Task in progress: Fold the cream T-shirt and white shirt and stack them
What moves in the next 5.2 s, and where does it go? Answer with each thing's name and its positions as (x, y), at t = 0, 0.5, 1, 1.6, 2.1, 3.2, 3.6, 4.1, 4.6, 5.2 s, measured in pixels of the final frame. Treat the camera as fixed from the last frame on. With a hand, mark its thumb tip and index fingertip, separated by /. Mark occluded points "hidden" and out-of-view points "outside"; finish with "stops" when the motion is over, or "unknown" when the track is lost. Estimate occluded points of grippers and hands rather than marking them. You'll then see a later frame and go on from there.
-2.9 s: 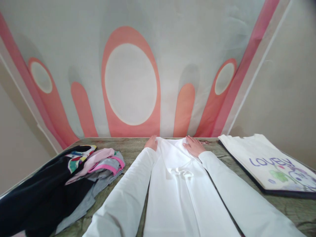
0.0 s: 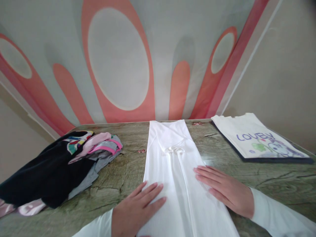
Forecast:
white shirt: (175, 174) (175, 176) (175, 177) (171, 143) (171, 142) (171, 136) (170, 138) (162, 138) (160, 136) (166, 134)

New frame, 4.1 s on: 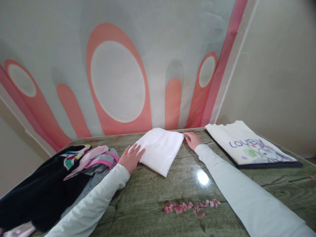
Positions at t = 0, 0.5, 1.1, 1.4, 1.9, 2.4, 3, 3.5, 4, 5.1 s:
left hand: (135, 159)/(146, 150) (168, 186)/(170, 165) (151, 167)/(155, 157) (150, 164)/(152, 158) (146, 165)/(151, 160) (146, 166)/(152, 160) (148, 166)/(154, 162) (148, 165)/(147, 162) (144, 169)/(143, 170) (159, 190)/(162, 191)
right hand: (188, 138)/(183, 134) (183, 137)/(181, 134) (186, 138)/(188, 141) (187, 151)/(184, 141) (191, 147)/(184, 145) (193, 145)/(184, 144) (196, 147)/(186, 140) (193, 141)/(190, 140) (193, 147)/(190, 144) (199, 146)/(191, 146)

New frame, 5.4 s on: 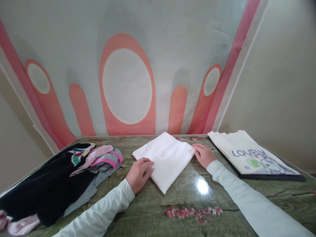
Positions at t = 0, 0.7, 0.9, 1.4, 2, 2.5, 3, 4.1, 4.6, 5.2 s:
white shirt: (165, 158) (167, 158) (166, 159) (166, 156) (179, 162) (179, 162) (180, 157) (181, 157) stops
left hand: (152, 170)/(155, 165) (142, 162)/(141, 153) (138, 158)/(139, 152) (139, 160)/(140, 156) (185, 231)/(195, 210) (147, 157)/(147, 155) (151, 149)/(148, 152) (149, 150)/(149, 146) (152, 143)/(153, 142) (155, 151)/(158, 150)
right hand: (197, 151)/(192, 147) (188, 156)/(188, 147) (189, 154)/(189, 147) (181, 184)/(168, 180) (212, 163)/(202, 157) (206, 158)/(201, 152) (169, 178)/(169, 173) (170, 182)/(171, 177) (170, 181)/(170, 175) (170, 180)/(169, 177)

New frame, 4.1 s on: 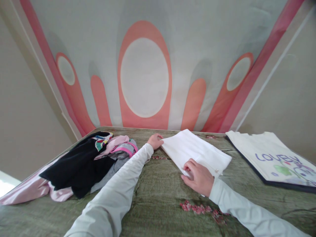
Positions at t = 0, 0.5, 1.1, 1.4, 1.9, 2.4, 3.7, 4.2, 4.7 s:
white shirt: (197, 153) (197, 152) (199, 154) (195, 157) (195, 159) (194, 160) (192, 159) (193, 165) (192, 165)
left hand: (162, 143)/(162, 139) (166, 136)/(167, 135) (169, 145)/(172, 144) (194, 165)/(193, 154) (179, 163)/(186, 152) (204, 184)/(204, 166) (207, 195)/(209, 174) (181, 172)/(181, 159) (165, 173)/(169, 165)
right hand: (185, 176)/(186, 172) (185, 175)/(185, 169) (186, 174)/(184, 171) (210, 149)/(208, 147) (219, 164)/(220, 162) (221, 178)/(228, 181) (195, 147)/(193, 140) (201, 143)/(202, 137) (201, 162)/(199, 152)

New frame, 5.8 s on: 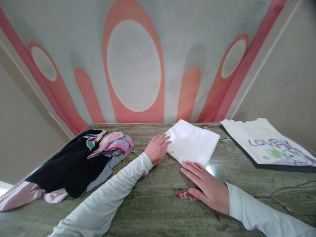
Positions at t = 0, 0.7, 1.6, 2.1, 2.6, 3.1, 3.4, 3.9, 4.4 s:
white shirt: (191, 144) (186, 142) (185, 137) (185, 140) (182, 144) (186, 140) (185, 140) (188, 137) (199, 185)
left hand: (166, 149)/(172, 143) (197, 186)/(204, 171) (177, 153)/(179, 154) (186, 175)/(191, 163) (160, 139)/(159, 133) (171, 129)/(166, 123) (173, 124)/(169, 117) (179, 117)/(182, 115) (150, 228)/(175, 217)
right hand: (190, 191)/(181, 171) (215, 147)/(212, 139) (218, 147)/(211, 142) (219, 145)/(214, 139) (205, 138)/(206, 134) (202, 123)/(204, 121) (201, 124)/(204, 120) (204, 118)/(203, 115) outside

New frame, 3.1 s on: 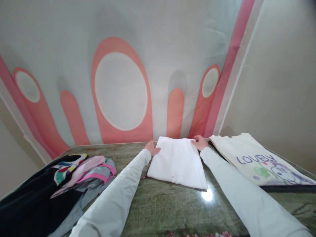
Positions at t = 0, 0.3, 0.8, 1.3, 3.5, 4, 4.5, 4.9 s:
white shirt: (177, 161) (177, 161) (177, 159) outside (181, 209) (182, 212) (184, 218) (181, 210)
left hand: (160, 150)/(156, 143) (163, 143)/(159, 136) (167, 138)/(170, 135) outside unknown

